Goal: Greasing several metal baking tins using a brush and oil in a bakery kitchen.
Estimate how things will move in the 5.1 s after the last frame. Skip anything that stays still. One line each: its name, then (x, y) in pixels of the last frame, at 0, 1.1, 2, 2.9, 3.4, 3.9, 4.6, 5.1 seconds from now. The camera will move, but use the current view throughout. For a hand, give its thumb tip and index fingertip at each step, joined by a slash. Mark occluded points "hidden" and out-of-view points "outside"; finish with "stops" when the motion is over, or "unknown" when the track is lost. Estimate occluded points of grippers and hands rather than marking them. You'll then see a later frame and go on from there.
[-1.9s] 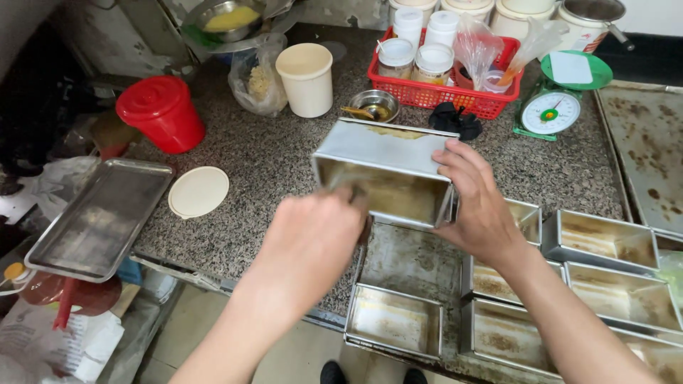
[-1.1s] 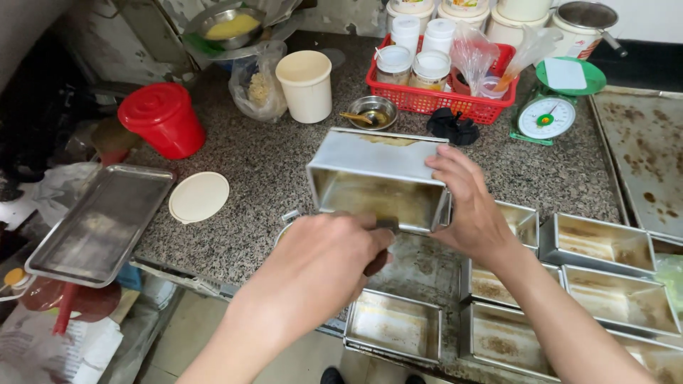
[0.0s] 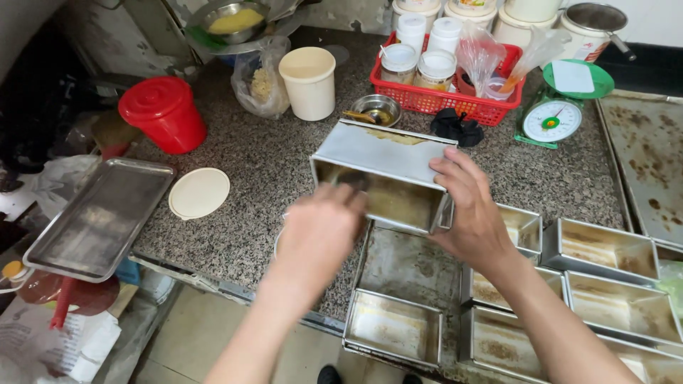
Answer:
metal loaf tin: (384, 177) (392, 170) (382, 174) (380, 172) (386, 175) (405, 178) (422, 213) (410, 239)
wooden-handled pastry brush: (352, 187) (364, 205) (341, 206) (378, 200) (405, 238) (359, 218) (295, 229) (296, 231)
left hand: (346, 209)/(360, 201) (339, 233)/(359, 212) (337, 205)/(336, 196) (358, 228)/(370, 213) (389, 269)/(390, 268) (348, 246)/(355, 227) (303, 224)/(301, 225) (302, 230)/(297, 234)
right hand: (407, 216)/(436, 172) (433, 206)/(439, 172) (428, 213)/(437, 179) (411, 218)/(440, 170) (419, 216)/(444, 168) (428, 217)/(465, 163) (437, 258)/(476, 205) (425, 277)/(457, 225)

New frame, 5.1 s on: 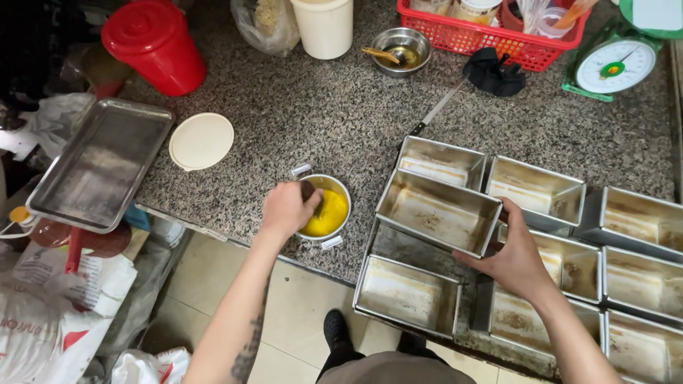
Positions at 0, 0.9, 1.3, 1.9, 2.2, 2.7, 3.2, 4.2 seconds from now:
metal loaf tin: (439, 213) (386, 221) (372, 267) (371, 273) (373, 275) (372, 287) (390, 275) (397, 272)
wooden-handled pastry brush: (311, 195) (360, 236) (364, 244) (355, 231) (356, 237) (376, 265) (367, 282) (361, 273)
left hand: (317, 195)/(311, 198) (361, 248)/(376, 234) (380, 257)/(386, 248) (378, 233)/(381, 239) (379, 244)/(389, 233) (401, 274)/(400, 268) (390, 289)/(391, 297) (391, 281)/(389, 268)
right hand: (453, 259)/(496, 201) (405, 265)/(429, 187) (413, 285)/(405, 207) (427, 293)/(402, 213) (430, 298)/(409, 214) (429, 307)/(407, 216) (436, 302)/(411, 215) (454, 301)/(425, 203)

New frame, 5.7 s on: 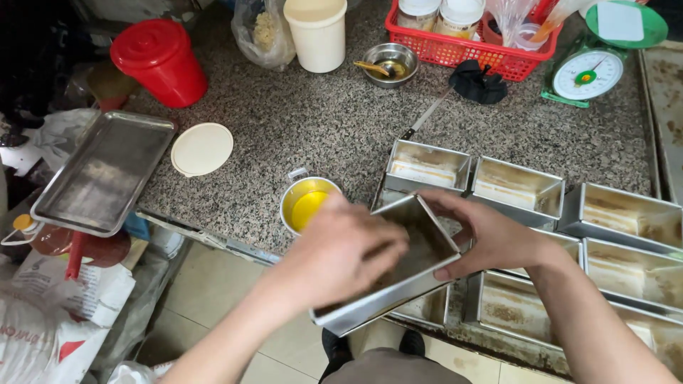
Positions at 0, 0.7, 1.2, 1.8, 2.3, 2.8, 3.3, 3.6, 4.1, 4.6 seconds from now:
metal loaf tin: (393, 265) (403, 246) (416, 247) (414, 247) (420, 238) (407, 247) (409, 253) (398, 256) (391, 261) (397, 267)
wooden-handled pastry brush: (379, 251) (331, 241) (347, 259) (364, 261) (376, 271) (347, 242) (375, 256) (350, 229) (336, 213) (339, 209)
left hand: (402, 253)/(399, 250) (354, 236)/(357, 232) (364, 257)/(364, 257) (372, 272)/(362, 260) (388, 273)/(403, 266) (366, 249)/(359, 240) (400, 261)/(392, 258) (386, 232)/(388, 225) (367, 231)/(364, 230) (373, 225)/(375, 224)
right hand: (445, 278)/(410, 198) (463, 269)/(437, 186) (485, 273)/(444, 179) (483, 268)/(432, 174) (484, 262)/(429, 169) (473, 270)/(420, 191) (470, 270)/(419, 183) (464, 265)/(423, 187) (461, 271)/(410, 191) (474, 276)/(417, 191)

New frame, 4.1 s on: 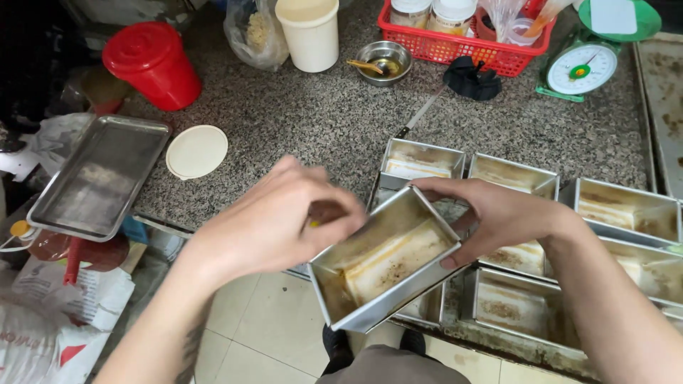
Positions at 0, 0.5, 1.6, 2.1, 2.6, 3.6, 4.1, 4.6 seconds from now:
metal loaf tin: (386, 259) (392, 265) (401, 252) (391, 256) (374, 262) (305, 237) (256, 239) (291, 239)
wooden-handled pastry brush: (329, 212) (331, 207) (356, 264) (350, 241) (357, 225) (205, 216) (192, 276) (185, 287)
left hand: (360, 229)/(356, 229) (364, 223)/(367, 223) (352, 271)/(340, 278) (384, 244)/(381, 251) (390, 230)/(385, 222) (232, 222)/(242, 208) (205, 278)/(209, 273) (213, 288)/(209, 279)
right hand: (456, 268)/(405, 189) (468, 273)/(412, 190) (468, 268)/(419, 177) (454, 264)/(416, 182) (443, 272)/(408, 187) (369, 255)/(347, 170) (318, 240)/(277, 167) (363, 242)/(304, 163)

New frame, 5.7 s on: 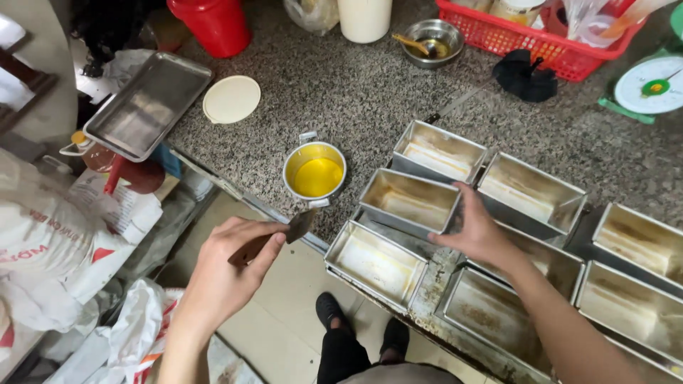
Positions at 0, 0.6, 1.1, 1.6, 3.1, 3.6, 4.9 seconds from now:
metal loaf tin: (411, 204) (408, 228) stops
metal loaf tin: (440, 153) (440, 153) (429, 154) (412, 117) (431, 156) (407, 169) (454, 179)
wooden-handled pastry brush: (275, 237) (260, 224) (225, 190) (306, 153) (296, 147) (373, 173) (425, 179)
left hand: (280, 241)/(285, 231) (261, 232)/(267, 218) (224, 196)/(225, 188) (310, 154)/(305, 164) (281, 148)/(299, 145) (383, 166)/(386, 159) (437, 171)/(430, 177)
right hand: (430, 241)/(455, 178) (436, 192)/(456, 145) (450, 197)/(476, 143) (435, 160)/(496, 118) (434, 208)/(492, 152) (408, 223)/(468, 166) (447, 226)/(519, 176)

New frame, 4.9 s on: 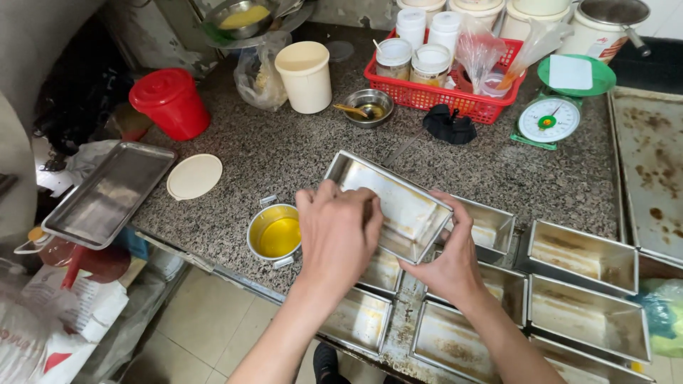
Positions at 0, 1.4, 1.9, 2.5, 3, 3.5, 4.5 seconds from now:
metal loaf tin: (391, 207) (391, 196) (386, 189) (387, 192) (396, 197) (395, 194) (407, 227)
wooden-handled pastry brush: (369, 211) (352, 209) (412, 229) (427, 229) (368, 183) (389, 206) (359, 227)
left hand: (376, 203)/(373, 209) (358, 214)/(361, 213) (407, 238)/(416, 236) (421, 240)/(428, 233) (379, 231)/(381, 209) (387, 209)/(395, 204) (371, 215)/(368, 211)
right hand: (401, 252)/(444, 199) (398, 251)/(455, 202) (403, 238)/(457, 199) (401, 247)/(458, 201) (402, 254)/(467, 201) (409, 255)/(469, 197) (424, 275)/(456, 182)

